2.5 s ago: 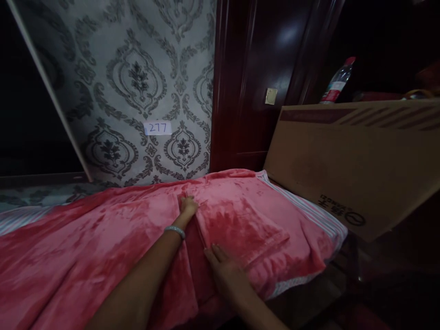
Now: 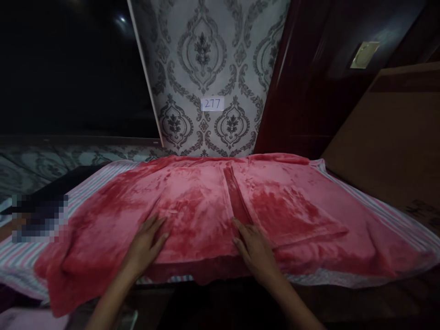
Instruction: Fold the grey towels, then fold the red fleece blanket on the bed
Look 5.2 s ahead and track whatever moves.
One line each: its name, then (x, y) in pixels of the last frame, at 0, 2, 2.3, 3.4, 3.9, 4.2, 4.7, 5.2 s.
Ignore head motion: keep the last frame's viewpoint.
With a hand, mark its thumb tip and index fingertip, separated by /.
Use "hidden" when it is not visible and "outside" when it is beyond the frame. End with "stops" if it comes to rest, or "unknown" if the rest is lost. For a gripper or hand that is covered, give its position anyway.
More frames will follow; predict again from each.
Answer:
small red fleece blanket: (235, 211) (237, 197) (269, 191) (285, 206) (285, 206) (271, 195) (248, 181) (225, 145)
left hand: (166, 232)/(165, 218) (183, 157)/(183, 154) (249, 131)/(248, 129) (276, 162)/(273, 161) (281, 161)/(277, 160) (276, 132)/(273, 132) (195, 118)/(194, 117) (163, 154)/(159, 148)
right hand: (235, 238)/(230, 220) (215, 188)/(216, 172) (326, 189)/(323, 183) (336, 228)/(338, 219) (329, 216)/(330, 213) (341, 211)/(337, 207) (339, 162)/(339, 149) (297, 163)/(294, 141)

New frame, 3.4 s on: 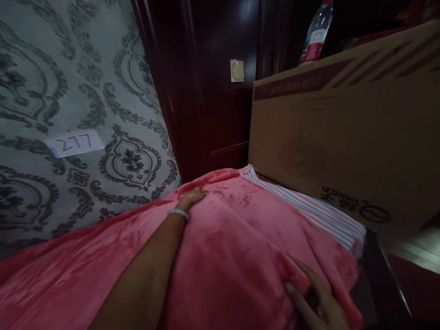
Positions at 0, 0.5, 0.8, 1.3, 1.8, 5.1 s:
small red fleece blanket: (234, 257) (231, 262) (198, 281) outside outside outside
left hand: (209, 195)/(207, 194) (210, 196)/(208, 194) (175, 175)/(176, 173) unknown
right hand: (290, 287)/(288, 261) (277, 270)/(277, 255) (283, 283)/(278, 258) (210, 322)/(217, 242) (172, 275)/(149, 228) (192, 229)/(192, 220)

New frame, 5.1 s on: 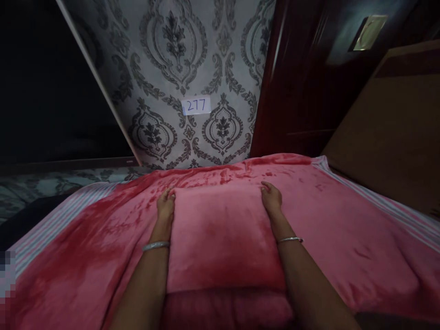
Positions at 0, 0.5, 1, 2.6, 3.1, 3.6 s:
left hand: (173, 196)/(173, 186) (175, 194)/(175, 189) (164, 237)/(160, 224) (152, 270)/(149, 252) unknown
right hand: (263, 189)/(261, 183) (260, 188)/(258, 184) (278, 236)/(279, 214) (293, 259)/(292, 235) (293, 256)/(291, 233) (299, 253)/(296, 231)

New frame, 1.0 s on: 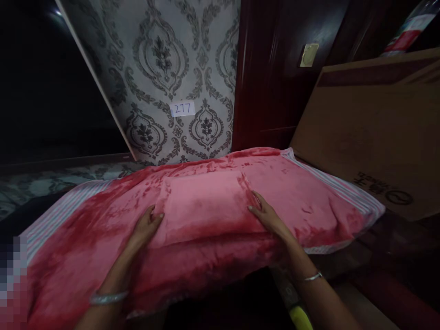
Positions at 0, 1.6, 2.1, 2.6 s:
left hand: (160, 215)/(157, 206) (154, 233)/(149, 225) unknown
right hand: (248, 204)/(250, 190) (256, 216)/(259, 203) (256, 214)/(258, 202) (259, 209)/(259, 197)

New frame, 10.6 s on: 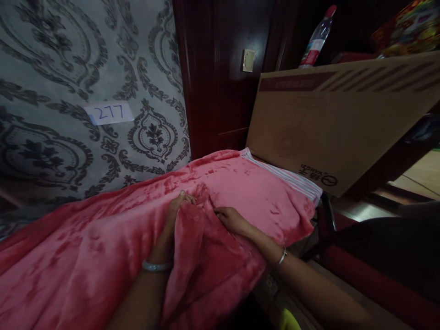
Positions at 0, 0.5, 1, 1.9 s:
small red fleece blanket: (162, 261) (151, 260) (155, 255) (168, 251)
right hand: (217, 218)/(206, 216) (205, 246)/(202, 222) unknown

